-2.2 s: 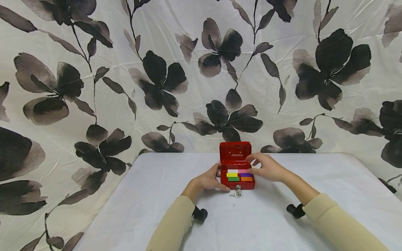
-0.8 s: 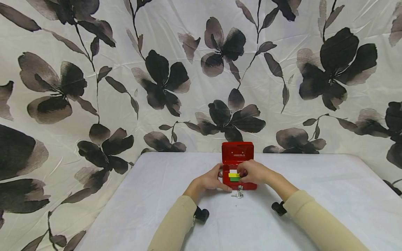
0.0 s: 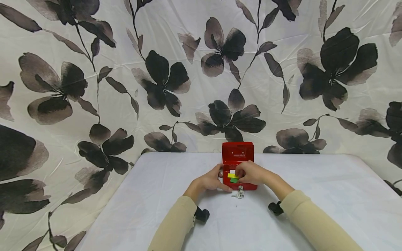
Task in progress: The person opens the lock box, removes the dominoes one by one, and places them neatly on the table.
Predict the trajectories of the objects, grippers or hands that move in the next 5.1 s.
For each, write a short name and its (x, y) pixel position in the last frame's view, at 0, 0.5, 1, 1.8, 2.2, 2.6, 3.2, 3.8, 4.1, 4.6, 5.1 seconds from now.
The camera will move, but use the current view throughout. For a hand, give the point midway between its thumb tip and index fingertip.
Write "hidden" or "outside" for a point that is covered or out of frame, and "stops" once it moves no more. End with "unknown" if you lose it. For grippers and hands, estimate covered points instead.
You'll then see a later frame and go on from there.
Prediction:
green domino: (235, 181) (234, 180) (235, 180) (229, 180) (228, 179) (228, 179) (229, 175) (235, 169) (240, 168) (248, 167) (257, 167)
right hand: (230, 178) (229, 177) (231, 176) (224, 178) (222, 179) (221, 178) (222, 174) (227, 170) (232, 168) (240, 167) (250, 167)

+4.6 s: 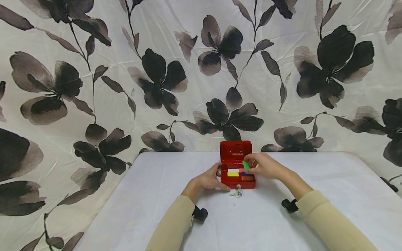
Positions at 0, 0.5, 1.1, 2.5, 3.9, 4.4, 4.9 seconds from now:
green domino: (246, 166) (255, 165) (260, 168) (260, 173) (259, 171) hidden hidden
right hand: (238, 166) (248, 166) (252, 169) (252, 173) (241, 169) (236, 171) (236, 175)

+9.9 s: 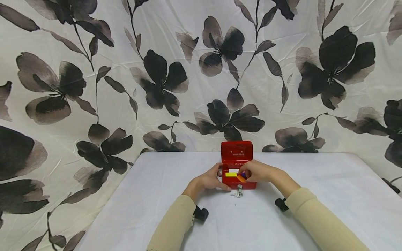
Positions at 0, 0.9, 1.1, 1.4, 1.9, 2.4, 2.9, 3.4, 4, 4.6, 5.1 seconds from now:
orange domino: (241, 178) (241, 179) (241, 178) (241, 175) (243, 173) (248, 170) (254, 168) (262, 168) (268, 170) (268, 173) (268, 173)
right hand: (234, 178) (234, 178) (234, 177) (233, 175) (236, 173) (241, 170) (246, 169) (254, 169) (261, 170) (261, 173) (260, 174)

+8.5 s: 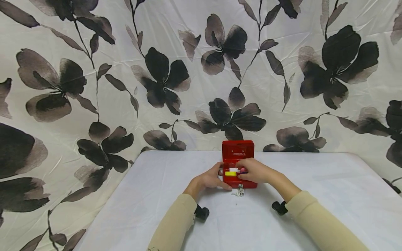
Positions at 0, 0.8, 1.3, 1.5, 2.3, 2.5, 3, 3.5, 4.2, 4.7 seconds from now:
right hand: (230, 172) (227, 175) (228, 177) (228, 178) (225, 176) (224, 176) (222, 177) (221, 177) (224, 172) (228, 171)

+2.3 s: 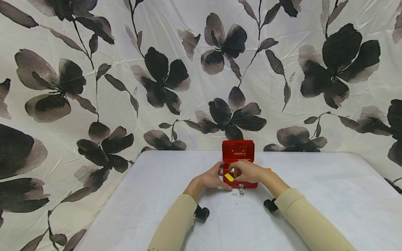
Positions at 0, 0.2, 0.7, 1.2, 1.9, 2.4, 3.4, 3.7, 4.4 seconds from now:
yellow domino: (229, 177) (229, 177) (229, 177) (228, 176) (231, 171) (236, 170) (249, 169) (254, 169) (268, 171)
right hand: (225, 176) (224, 176) (222, 177) (221, 177) (224, 172) (228, 171) (241, 170) (246, 170) (260, 172)

